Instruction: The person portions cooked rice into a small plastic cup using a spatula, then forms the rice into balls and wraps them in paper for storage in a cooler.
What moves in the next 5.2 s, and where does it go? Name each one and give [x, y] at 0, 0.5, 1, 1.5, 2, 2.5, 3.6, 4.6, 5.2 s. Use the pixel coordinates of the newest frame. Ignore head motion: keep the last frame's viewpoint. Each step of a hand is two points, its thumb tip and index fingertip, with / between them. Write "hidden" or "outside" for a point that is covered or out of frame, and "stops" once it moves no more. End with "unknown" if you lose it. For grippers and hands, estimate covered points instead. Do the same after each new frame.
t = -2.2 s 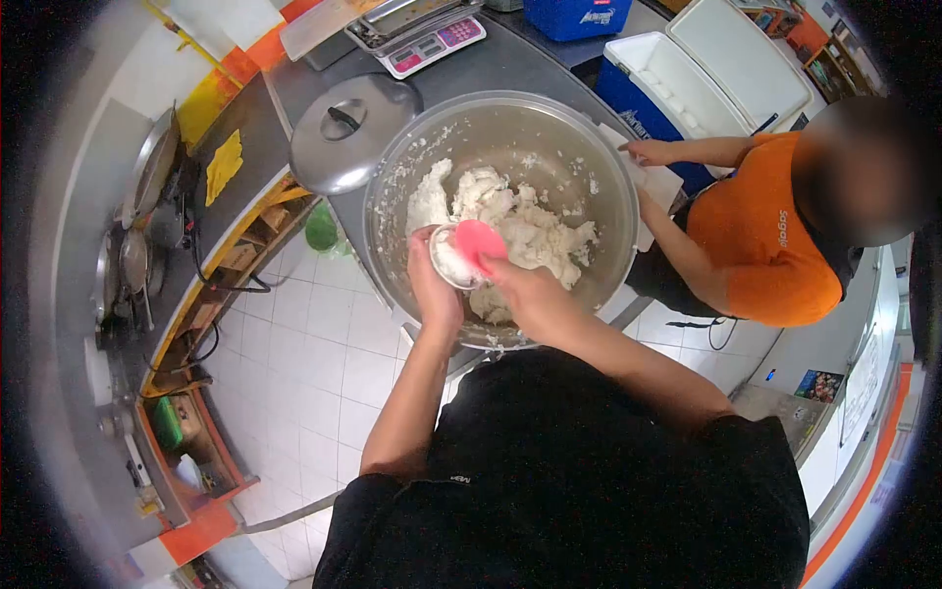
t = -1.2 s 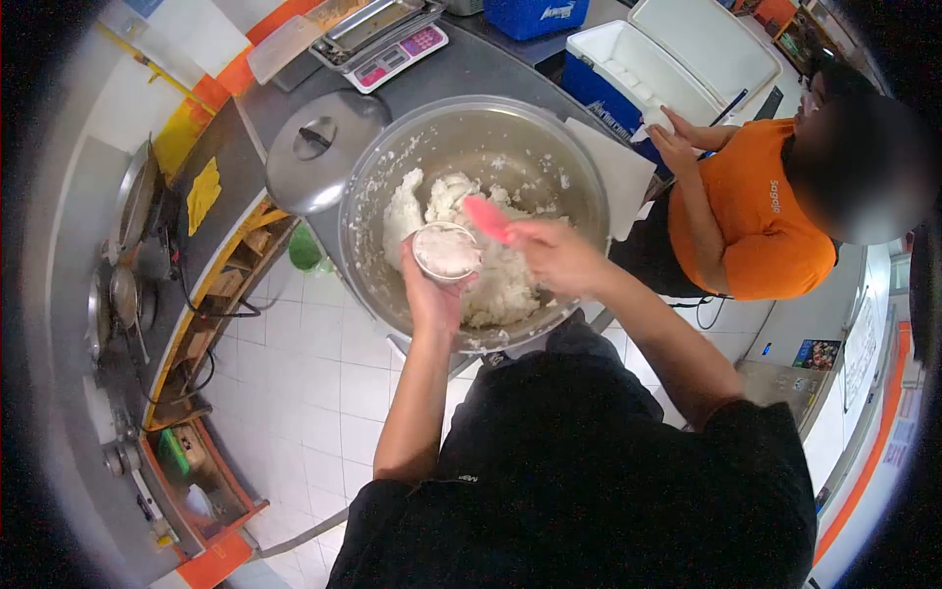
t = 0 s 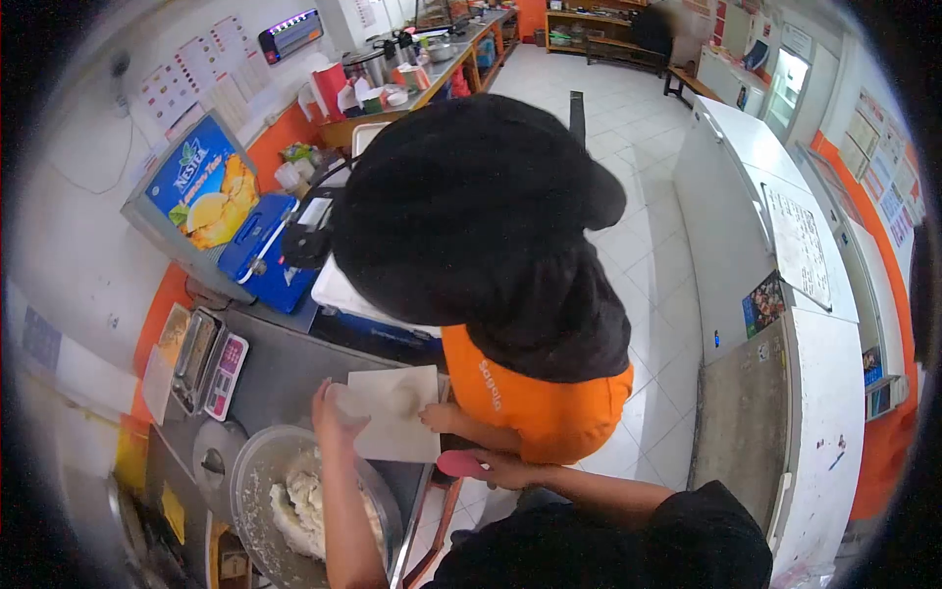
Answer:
small white plastic cup: [349, 405] [332, 582] [260, 588] [259, 588] [264, 584] [277, 558] [283, 568] stops
pink rice spatula: [462, 465] [312, 533] [278, 532] [289, 552] [302, 574] [271, 557] [279, 573] outside [286, 568]
left hand: [330, 389]/[333, 385] [297, 550]/[346, 571] outside/[246, 582] outside/[247, 581] outside/[251, 575] [255, 556]/[267, 547] [267, 569]/[270, 556] [263, 574]/[267, 560] [259, 574]/[265, 557]
right hand: [471, 476]/[462, 458] [345, 524]/[318, 518] [291, 533]/[290, 525] [310, 561]/[309, 555] [312, 572]/[321, 574] [302, 569]/[275, 551] [307, 587]/[289, 577] outside/[277, 588] outside/[296, 578]

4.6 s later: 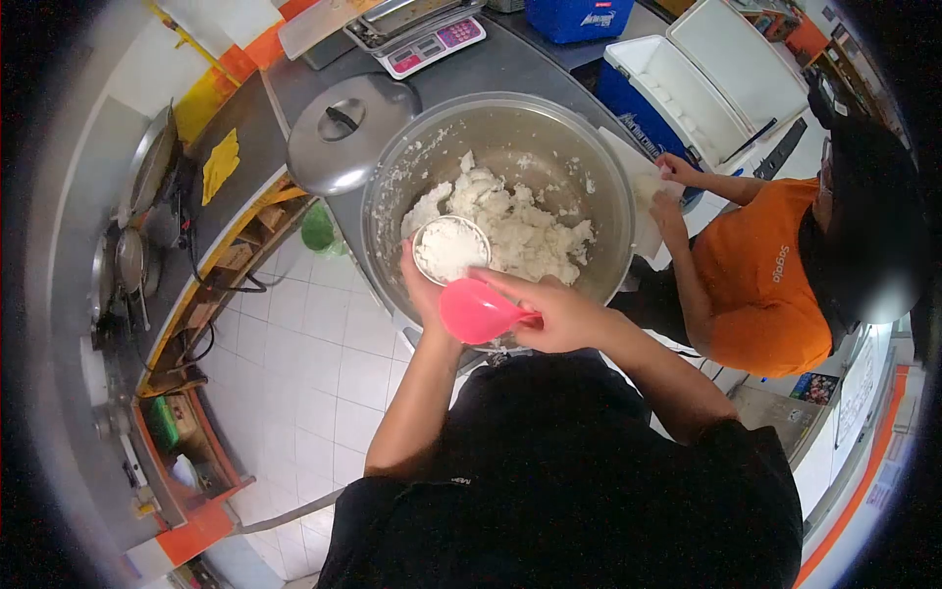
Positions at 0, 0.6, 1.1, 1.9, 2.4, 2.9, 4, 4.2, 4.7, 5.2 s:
small white plastic cup: [450, 250] [450, 248] [445, 261] [392, 268] [396, 269] [461, 264] [467, 250] [442, 267] [540, 304] [641, 265]
pink rice spatula: [483, 311] [523, 244] [502, 240] [517, 282] [535, 300] [470, 265] [525, 230] [544, 236] stops
left hand: [411, 244]/[438, 226] [406, 240]/[436, 221] [398, 259]/[415, 237] [383, 270]/[360, 252] [380, 267]/[368, 251] [414, 242]/[449, 234] [422, 231]/[463, 221] [384, 241]/[451, 223] [485, 259]/[552, 251] [624, 246]/[639, 246]
right hand: [515, 332]/[472, 267] [536, 296]/[515, 266] [515, 297]/[481, 275] [539, 290]/[540, 277] [556, 293]/[555, 294] [514, 315]/[507, 271] [538, 267]/[537, 244] [610, 231]/[624, 211] [597, 262]/[596, 277] [647, 336]/[647, 329]

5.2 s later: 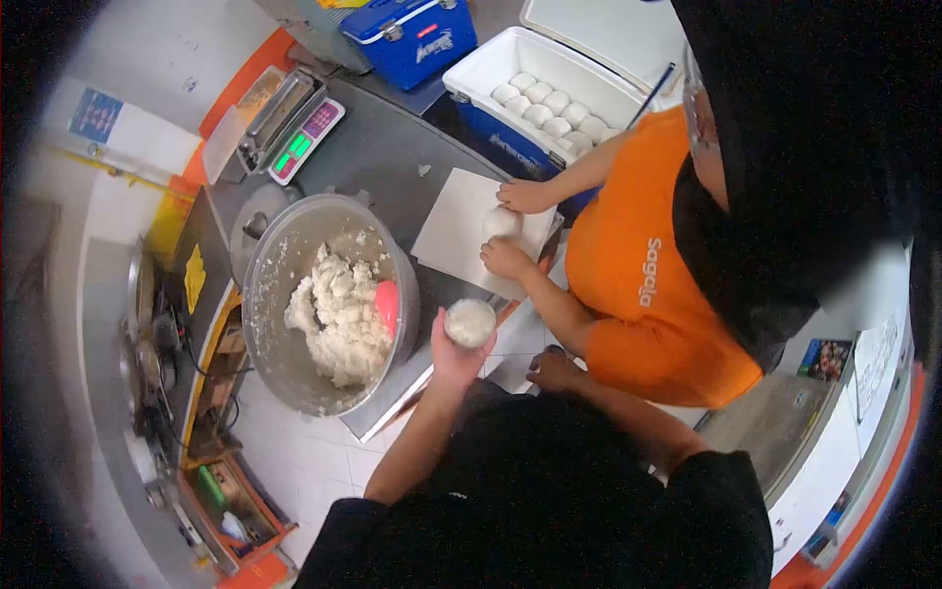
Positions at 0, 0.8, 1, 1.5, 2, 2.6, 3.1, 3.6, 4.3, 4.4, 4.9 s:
small white plastic cup: [469, 322] [465, 288] [392, 389] [239, 384] [246, 380] stops
pink rice spatula: [389, 305] [389, 305] [389, 305] [383, 303] [379, 300] [381, 271] [350, 261] [318, 276] [348, 254] [337, 263] [307, 336]
left hand: [438, 311]/[467, 301] [466, 283]/[457, 271] [349, 369]/[395, 345] [234, 384]/[223, 374] [256, 377]/[235, 368] stops
right hand: [528, 379]/[535, 369] [525, 369]/[527, 359] [475, 338]/[475, 325] [382, 329]/[380, 319] [386, 329]/[391, 325] [405, 313]/[407, 302] [374, 278]/[380, 274] [354, 244]/[355, 255] [367, 252]/[372, 244] [358, 264]/[364, 251] [340, 334]/[346, 329]

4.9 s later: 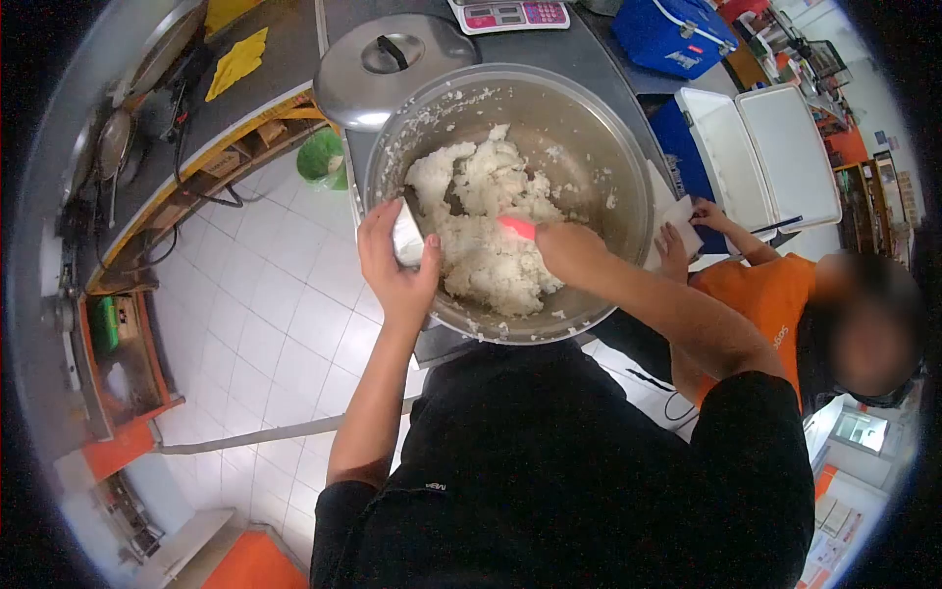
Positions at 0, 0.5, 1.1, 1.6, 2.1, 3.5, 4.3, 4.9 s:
small white plastic cup: [408, 234] [410, 234] [473, 219] [420, 226] [398, 235] [475, 236] [473, 229] [499, 255]
pink rice spatula: [518, 228] [491, 286] [494, 197] [516, 216] [495, 292] [525, 251] [488, 238] [595, 207]
left hand: [433, 235]/[400, 205] [434, 234]/[401, 205] [436, 198]/[479, 187] [373, 204]/[401, 193] [364, 245]/[373, 207] [434, 213]/[469, 200] [423, 207]/[446, 199] [438, 207]/[511, 201]
right hand: [553, 250]/[554, 247] [515, 295]/[516, 294] [546, 216]/[549, 214] [544, 231]/[545, 223] [511, 293]/[520, 285] [532, 285]/[527, 253] [511, 267]/[495, 249] [611, 236]/[606, 196]

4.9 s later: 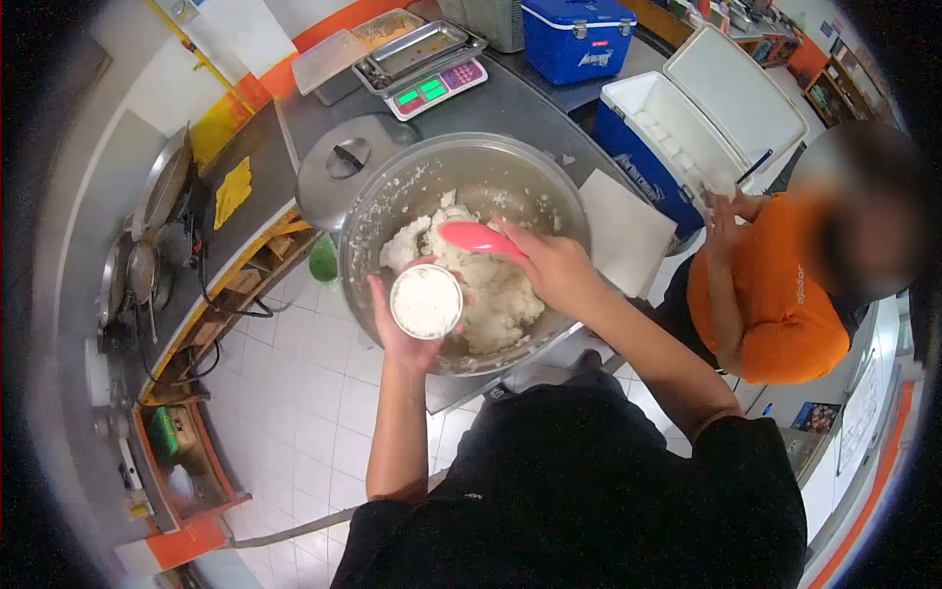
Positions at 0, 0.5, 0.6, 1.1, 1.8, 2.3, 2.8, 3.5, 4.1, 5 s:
small white plastic cup: [427, 302] [647, 256] [641, 225] [645, 283] [344, 313] [331, 296] stops
pink rice spatula: [480, 239] [677, 280] [671, 299] [663, 226] [406, 232] [413, 284] [421, 314] [413, 311] [406, 302] [422, 306]
left hand: [369, 279]/[423, 258] [631, 230]/[640, 237] [658, 227]/[638, 210] [602, 227]/[676, 269] [327, 313]/[331, 289] [318, 301]/[317, 282] [318, 301]/[319, 281] [328, 296]/[322, 279] stops
right hand: [516, 256]/[495, 225] [678, 304]/[679, 290] [678, 323]/[679, 309] [678, 251]/[675, 219] [438, 236]/[427, 229] [412, 280]/[420, 280] [452, 310]/[434, 305] [433, 314]/[437, 312] [412, 309]/[427, 304] [442, 306]/[450, 303]

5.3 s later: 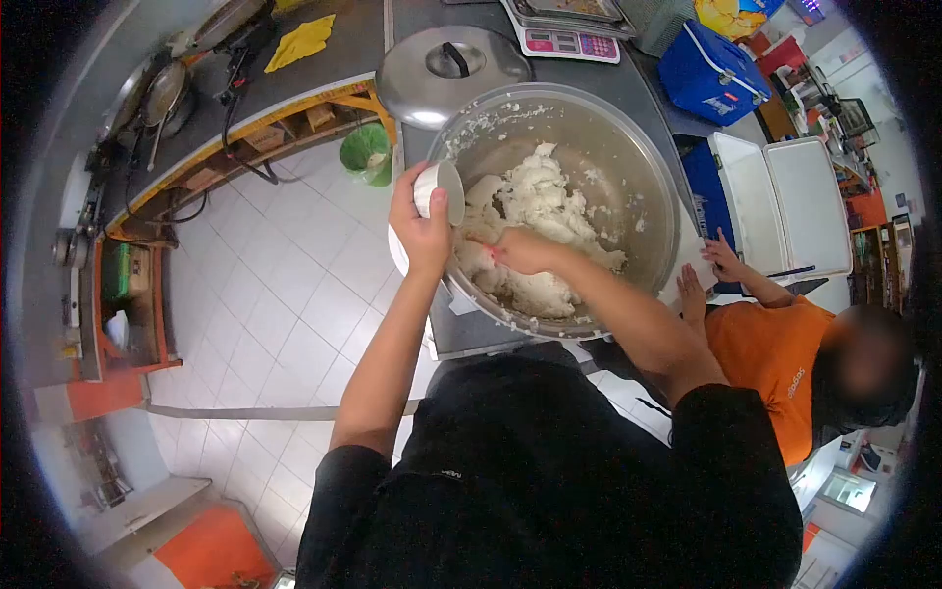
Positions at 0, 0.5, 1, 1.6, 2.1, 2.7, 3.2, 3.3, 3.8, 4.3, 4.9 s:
small white plastic cup: [439, 193] [507, 219] [529, 216] [460, 209] [467, 209] [536, 224] [701, 280] [721, 298] [703, 260] [658, 279] [464, 215]
pink rice spatula: [490, 253] [568, 202] [544, 225] [516, 258] [546, 254] [598, 210] [718, 286] [745, 323] [750, 342] [727, 263] [560, 229]
left hand: [442, 187]/[425, 165] [463, 180]/[504, 188] [500, 186]/[520, 185] [431, 200]/[437, 179] [437, 187]/[449, 179] [508, 201]/[518, 192] [696, 255]/[698, 249] [716, 273]/[722, 271] [706, 266]/[706, 247] [656, 255]/[648, 244] [480, 222]/[452, 190]
right hand: [496, 257]/[496, 260] [589, 221]/[593, 218] [554, 258]/[553, 259] [544, 260]/[546, 262] [566, 275]/[551, 270] [615, 261]/[620, 215] [727, 316]/[717, 300] [749, 350]/[744, 334] [749, 365]/[751, 345] [727, 300]/[700, 270] [589, 247]/[586, 243]

